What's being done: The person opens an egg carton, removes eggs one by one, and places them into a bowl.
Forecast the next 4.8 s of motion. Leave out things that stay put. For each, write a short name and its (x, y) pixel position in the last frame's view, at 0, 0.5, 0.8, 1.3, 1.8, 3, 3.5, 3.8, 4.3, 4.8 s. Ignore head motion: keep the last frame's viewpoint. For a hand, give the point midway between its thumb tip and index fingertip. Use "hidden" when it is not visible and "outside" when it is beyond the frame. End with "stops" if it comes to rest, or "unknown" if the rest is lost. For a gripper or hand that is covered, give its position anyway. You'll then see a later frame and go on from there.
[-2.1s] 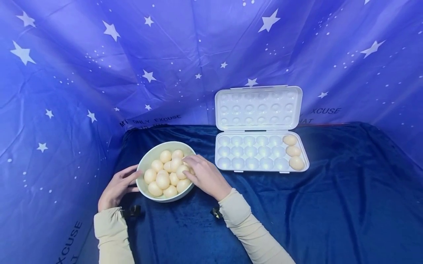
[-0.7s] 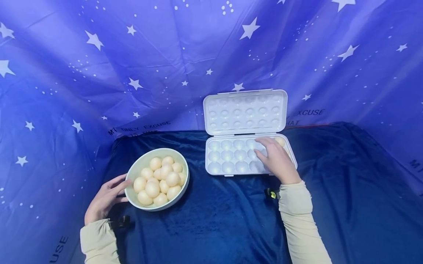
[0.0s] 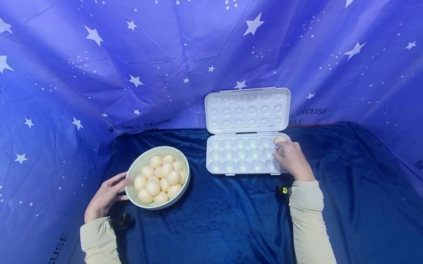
cream egg: (281, 152) (280, 151) (280, 150) (267, 147) (244, 146) (187, 166) (179, 167) stops
right hand: (281, 150) (286, 153) (283, 147) (268, 144) (244, 145) (187, 165) (180, 170) (180, 171) (186, 165) (200, 158)

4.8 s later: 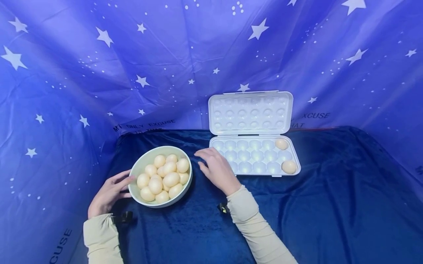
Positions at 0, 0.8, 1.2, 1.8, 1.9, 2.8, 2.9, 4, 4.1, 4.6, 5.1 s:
cream egg: (282, 144) (282, 144) (280, 144) (279, 143) (279, 143) (279, 142) (279, 142) (276, 137) (275, 137) (266, 138) (242, 138)
right hand: (203, 158) (251, 143) (268, 140) (283, 143) (283, 143) (283, 141) (283, 141) (281, 135) (279, 135) (271, 136) (245, 136)

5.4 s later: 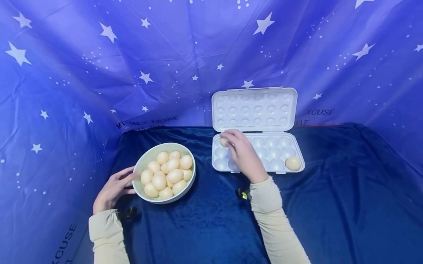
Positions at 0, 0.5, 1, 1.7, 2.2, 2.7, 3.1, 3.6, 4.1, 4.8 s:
cream egg: (225, 142) (194, 159) (186, 167) stops
right hand: (228, 139) (197, 158) (189, 165) (187, 168) (188, 166) (205, 160) (235, 158) (263, 158) (289, 160) (295, 161)

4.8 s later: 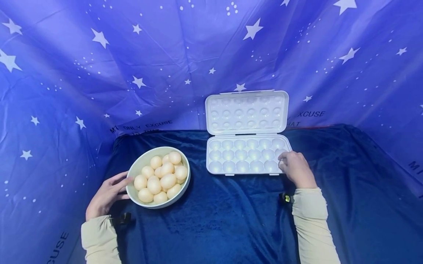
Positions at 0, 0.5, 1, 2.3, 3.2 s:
cream egg: (284, 163) (283, 160) (269, 156) (186, 169) (178, 166)
right hand: (288, 162) (286, 157) (270, 154) (185, 170) (178, 177)

